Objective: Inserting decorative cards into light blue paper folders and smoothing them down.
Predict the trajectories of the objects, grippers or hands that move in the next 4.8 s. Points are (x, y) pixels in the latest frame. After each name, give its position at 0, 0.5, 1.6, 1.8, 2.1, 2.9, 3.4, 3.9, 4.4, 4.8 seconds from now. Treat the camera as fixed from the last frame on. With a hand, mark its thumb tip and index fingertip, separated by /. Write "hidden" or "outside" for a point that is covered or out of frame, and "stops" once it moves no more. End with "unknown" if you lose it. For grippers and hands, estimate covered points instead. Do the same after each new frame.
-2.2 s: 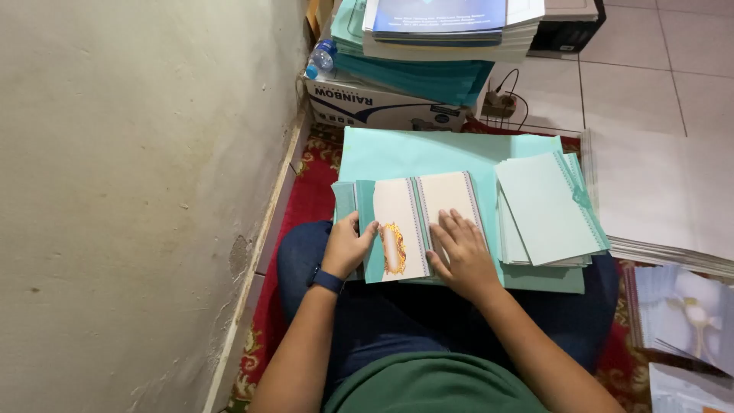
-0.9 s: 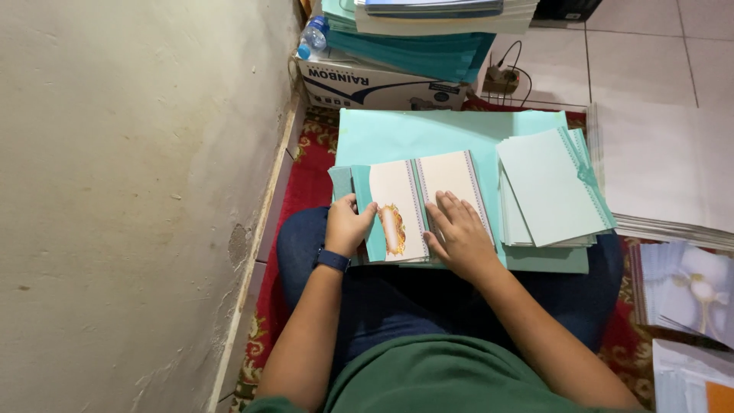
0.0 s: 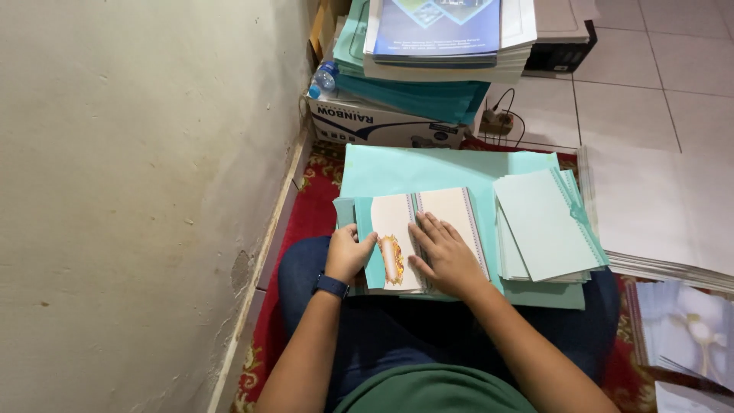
left hand: (373, 235)/(367, 238) (393, 258)/(358, 220) (395, 243)/(379, 213) (396, 243)/(383, 213) (397, 242)/(383, 213) (398, 243)/(385, 212) (396, 244)/(384, 213) (397, 243)/(384, 214) (388, 221)/(375, 195) (392, 234)/(382, 205)
right hand: (407, 258)/(408, 227) (427, 253)/(410, 223) (410, 249)/(408, 217) (402, 234)/(405, 203) (404, 255)/(411, 222) (401, 257)/(411, 225) (398, 226)/(408, 195) (404, 247)/(415, 215) stops

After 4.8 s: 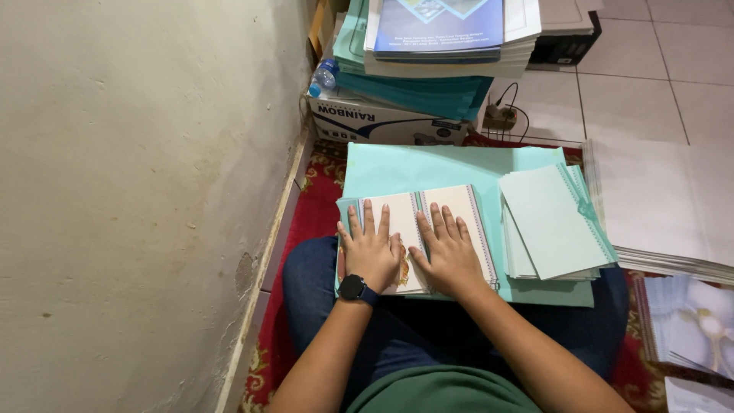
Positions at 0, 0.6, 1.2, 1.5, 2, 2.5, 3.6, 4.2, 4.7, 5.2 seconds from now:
right hand: (407, 248)/(418, 215) (401, 236)/(410, 203) (405, 249)/(413, 213) (406, 249)/(413, 214) (405, 248)/(413, 212) (404, 249)/(413, 213) (400, 220)/(411, 191) (402, 237)/(411, 204) (417, 238)/(418, 211) (418, 238)/(415, 211)

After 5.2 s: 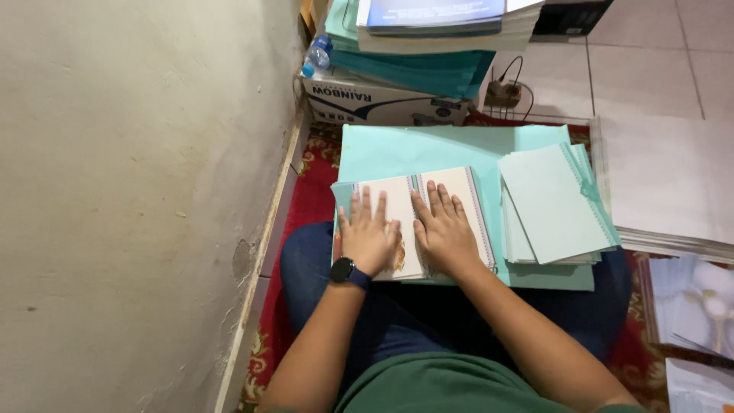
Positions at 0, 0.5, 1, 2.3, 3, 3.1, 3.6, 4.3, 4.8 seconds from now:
left hand: (398, 220)/(384, 192) (389, 208)/(373, 181) (389, 208)/(373, 180) (389, 223)/(386, 193) (382, 221)/(370, 201) (382, 221)/(370, 201) (384, 222)/(368, 199) (399, 226)/(372, 194) (398, 224)/(373, 193)
right hand: (414, 222)/(411, 194) (403, 211)/(402, 184) (407, 235)/(412, 202) (405, 213)/(407, 185) (427, 223)/(447, 196) (429, 224)/(444, 196) (403, 226)/(403, 195) (425, 228)/(414, 200) (426, 229)/(414, 200)

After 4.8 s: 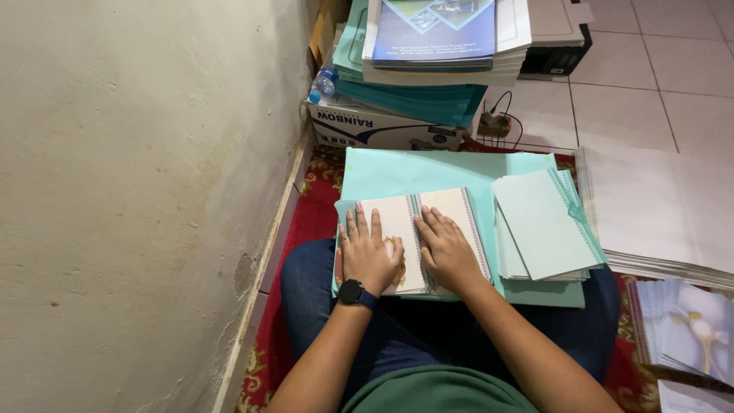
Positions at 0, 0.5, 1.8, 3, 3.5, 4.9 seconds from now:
cream and teal decorative card with gold emblem: (546, 224) (546, 224) (538, 223) (540, 225) (541, 225) (507, 230)
left hand: (398, 241)/(375, 211) (398, 240)/(374, 212) (391, 239)/(371, 211) (392, 240)/(371, 211) (392, 240)/(372, 211) (410, 235)/(416, 230)
right hand: (425, 246)/(413, 218) (425, 246)/(412, 219) (515, 247)/(560, 234) (512, 252)/(570, 222) (514, 256)/(573, 216) (472, 248)/(463, 229)

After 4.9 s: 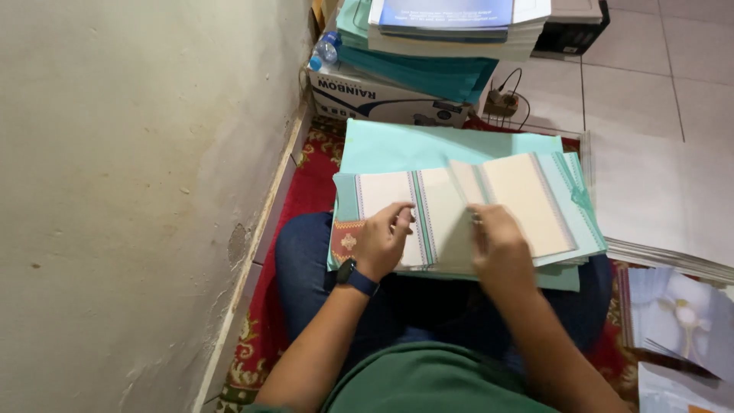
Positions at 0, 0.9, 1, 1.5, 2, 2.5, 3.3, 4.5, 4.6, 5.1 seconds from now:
cream and teal decorative card with gold emblem: (514, 210) (420, 219) (418, 218) (420, 219) (418, 220) (418, 219) (410, 219) stops
left hand: (412, 211)/(418, 206) (366, 210)/(361, 209) (363, 208)/(358, 207) (364, 208)/(359, 206) (374, 210)/(354, 196) (380, 235)/(355, 206) (398, 221)/(379, 193) stops
right hand: (475, 227)/(468, 207) (413, 249)/(412, 222) (414, 247)/(414, 222) (413, 234)/(413, 212) (423, 230)/(414, 206) (428, 232)/(415, 205) (426, 232)/(413, 202) (405, 219)/(409, 186) (406, 227)/(411, 193) (403, 213)/(411, 180)

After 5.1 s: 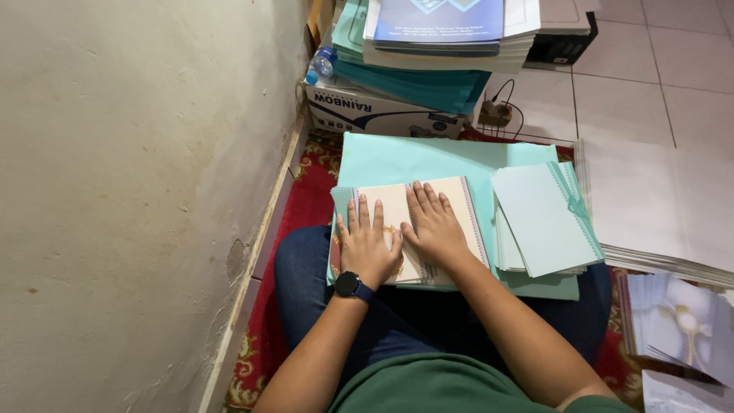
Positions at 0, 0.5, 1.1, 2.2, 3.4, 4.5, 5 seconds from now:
left hand: (398, 233)/(379, 203) (397, 233)/(378, 203) (399, 234)/(378, 203) (398, 232)/(379, 202) (399, 232)/(380, 202) (383, 216)/(366, 188) (383, 216)/(367, 189)
right hand: (401, 225)/(408, 191) (401, 225)/(408, 192) (405, 226)/(411, 196) (408, 230)/(417, 202) (403, 226)/(408, 196) (406, 230)/(409, 200) (407, 237)/(410, 206)

